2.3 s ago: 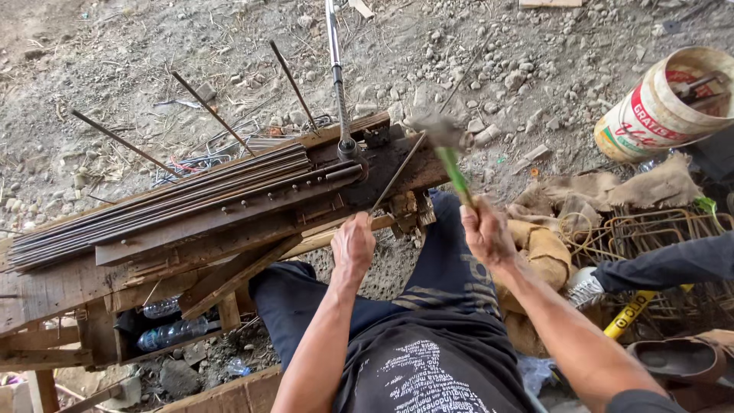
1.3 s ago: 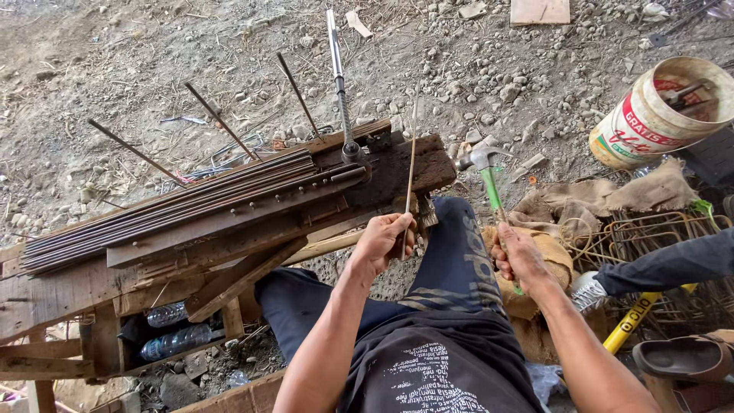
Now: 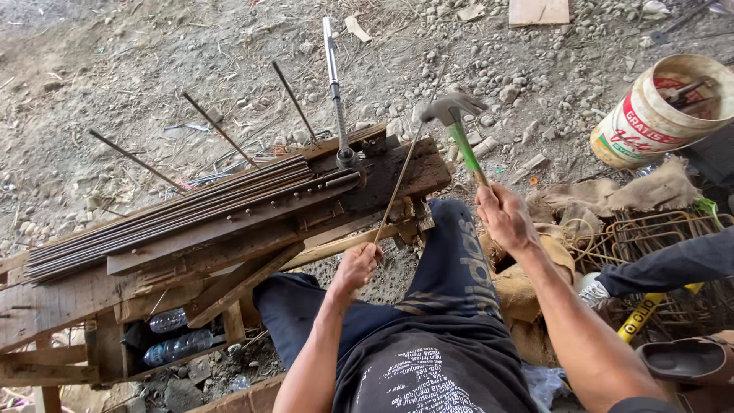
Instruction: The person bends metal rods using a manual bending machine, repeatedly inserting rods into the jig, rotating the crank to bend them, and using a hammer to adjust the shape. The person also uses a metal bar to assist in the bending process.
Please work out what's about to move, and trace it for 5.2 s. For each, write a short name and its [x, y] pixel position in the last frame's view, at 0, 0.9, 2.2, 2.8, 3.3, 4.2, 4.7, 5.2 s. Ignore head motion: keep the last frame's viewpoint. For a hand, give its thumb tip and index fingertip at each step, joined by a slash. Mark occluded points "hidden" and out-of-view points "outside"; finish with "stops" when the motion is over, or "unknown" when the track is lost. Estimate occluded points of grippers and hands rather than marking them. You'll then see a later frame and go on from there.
claw hammer with green and wooden handle: [466, 149] [446, 178] [488, 175] [442, 162] [185, 256] [48, 314] [87, 292] [87, 292]
thin steel rod: [401, 174] [404, 185] [406, 211] [393, 219] [383, 221] [365, 218] [410, 217] [391, 221]
left hand: [374, 246]/[385, 254] [371, 284]/[376, 294] [397, 280]/[401, 288] [361, 313]/[359, 317] [355, 317]/[362, 314] [335, 315]/[347, 305] [272, 334]/[285, 321] [247, 326]/[261, 315]
right hand: [482, 186]/[476, 206] [454, 208]/[465, 221] [499, 200]/[491, 219] [467, 187]/[472, 204] [254, 255]/[239, 238] [137, 298]/[120, 292] [516, 99]/[526, 91] [516, 144]/[505, 135]

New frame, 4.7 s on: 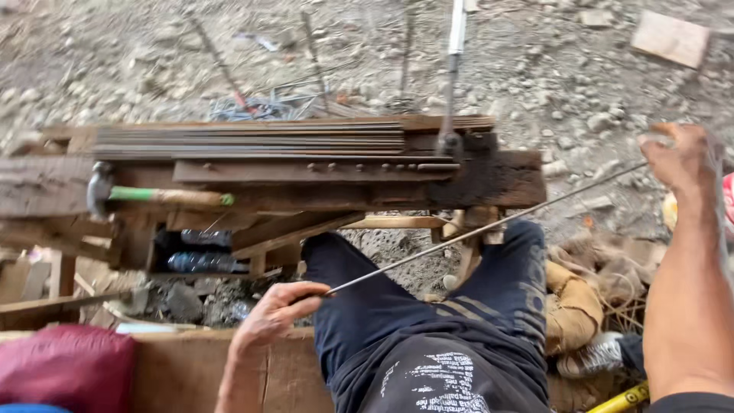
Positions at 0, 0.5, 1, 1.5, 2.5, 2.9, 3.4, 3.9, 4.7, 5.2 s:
thin steel rod: [487, 227] [472, 227] [350, 167] [324, 162] [302, 168] stops
left hand: [320, 302]/[334, 292] [295, 285]/[309, 277] [193, 176]/[195, 169] [317, 170]/[312, 152] [343, 167]/[337, 159] stops
right hand: [640, 136]/[653, 131] [632, 189]/[622, 174] [513, 161]/[520, 158] [476, 152]/[472, 157] [457, 163]/[455, 164] stops

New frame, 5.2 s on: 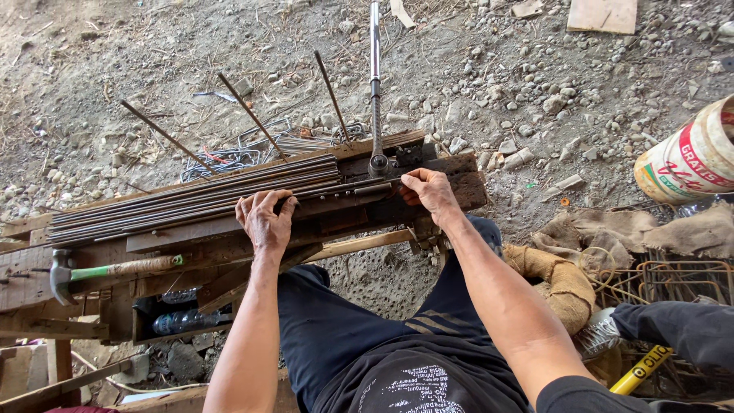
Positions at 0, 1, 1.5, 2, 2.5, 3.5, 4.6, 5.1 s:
thin steel rod: [252, 210] [276, 194] [252, 206] [246, 210] stops
metal bending lever: [375, 86] [375, 86] [375, 86] [375, 86] [375, 86] [375, 86] [375, 86] [409, 88]
right hand: [402, 177]/[401, 180] [489, 237]/[484, 240] [473, 235]/[471, 233] [471, 230]/[471, 230] [469, 230]/[468, 230] [468, 229]/[467, 230] [401, 138]/[389, 128] [396, 115]/[405, 117]

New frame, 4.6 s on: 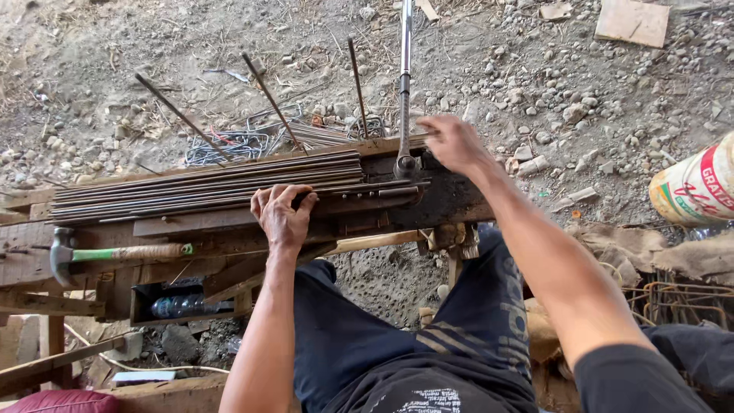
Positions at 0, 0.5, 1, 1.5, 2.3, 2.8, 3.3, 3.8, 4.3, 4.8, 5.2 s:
thin steel rod: [262, 202] [262, 202] [266, 196] [270, 195] [260, 202] [258, 203] [261, 205] [278, 183] [398, 179] [446, 203] [505, 205]
metal bending lever: [405, 83] [440, 87] [505, 115] [516, 125] [564, 244] [564, 244] [535, 153] [448, 88] [398, 81] stops
left hand: [317, 197]/[309, 191] [318, 200]/[309, 193] [316, 198]/[314, 198] [309, 193]/[307, 191] [312, 197]/[309, 191] [310, 197]/[309, 188] [303, 205]/[310, 196] [308, 178]/[319, 163] [400, 136]/[407, 112] [406, 216]/[404, 195] [330, 240]/[332, 227]
right hand: [429, 139]/[417, 126] [422, 112]/[431, 116] [509, 113]/[508, 115] [518, 126]/[526, 127] [539, 249]/[565, 250] [555, 255]/[569, 244] [541, 192]/[549, 147] [509, 208]/[510, 184] [404, 248]/[391, 228] [470, 235]/[464, 226] [517, 214]/[517, 210]

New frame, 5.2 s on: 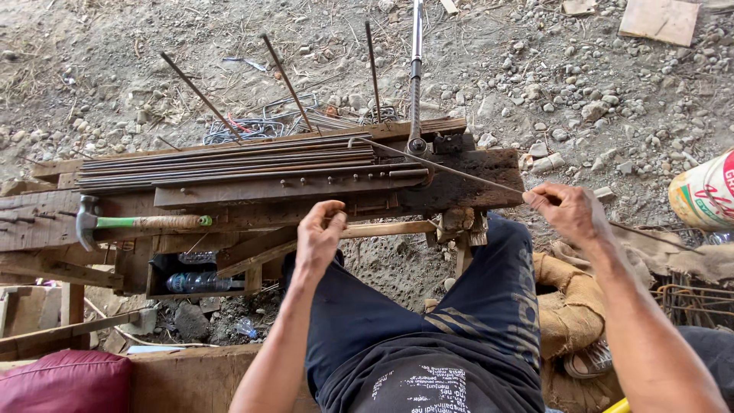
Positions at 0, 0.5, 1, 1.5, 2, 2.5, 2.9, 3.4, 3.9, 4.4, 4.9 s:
thin steel rod: [516, 192] [496, 169] [494, 163] [496, 161] [488, 160] [484, 163] [478, 163] [477, 164] [481, 165] [467, 190] [442, 243]
metal bending lever: [415, 67] [415, 67] [415, 67] [415, 67] [415, 67] [415, 67] [415, 67] [461, 80] [520, 111] [556, 136] [572, 207]
left hand: [342, 218]/[343, 206] [316, 203]/[315, 190] [305, 148]/[290, 119] [309, 150]/[309, 126] [307, 178]/[309, 162] [330, 189]/[329, 174] [331, 192]/[325, 178] [331, 193]/[326, 180] [329, 193]/[327, 181] [328, 191]/[324, 178] [468, 332]/[474, 312]
right hand: [527, 200]/[527, 197] [497, 175]/[501, 177] [500, 168]/[503, 171] [502, 166]/[502, 166] [491, 165]/[492, 164] [495, 168]/[494, 169] [437, 117]/[416, 109] [453, 109]/[450, 112] [517, 119]/[527, 124] [554, 141]/[553, 147] [533, 205]/[564, 210]

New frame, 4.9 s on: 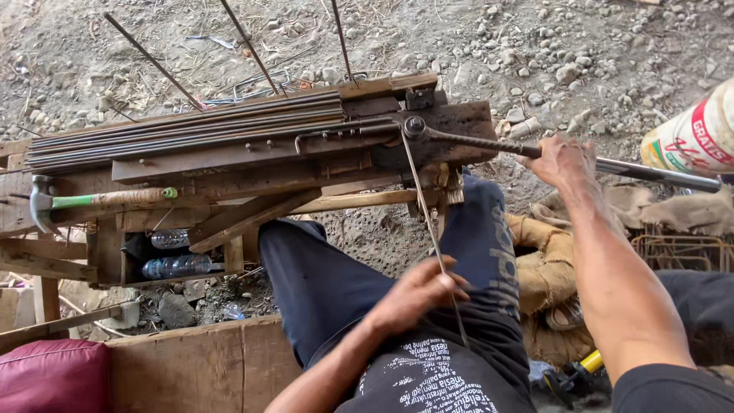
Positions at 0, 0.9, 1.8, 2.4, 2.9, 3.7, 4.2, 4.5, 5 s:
thin steel rod: [421, 195] [408, 215] [420, 213] [426, 176] [339, 66] [428, 135] [434, 121] stops
metal bending lever: [550, 155] [552, 168] [550, 150] [551, 104] [483, 34] [383, 21] stops
left hand: [450, 280]/[457, 263] [425, 337]/[428, 338] [456, 340]/[453, 339] [448, 248]/[462, 227] [524, 239]/[516, 234] [342, 213]/[354, 202] [358, 190]/[345, 161] [357, 187]/[348, 160] [359, 189]/[350, 166]
right hand: [512, 157]/[543, 160] [519, 169]/[541, 176] [518, 155]/[541, 152] [474, 123]/[457, 122] [440, 176]/[424, 148] [501, 137]/[493, 133] [491, 123]/[488, 121] [488, 122]/[486, 121] [439, 124]/[440, 131]

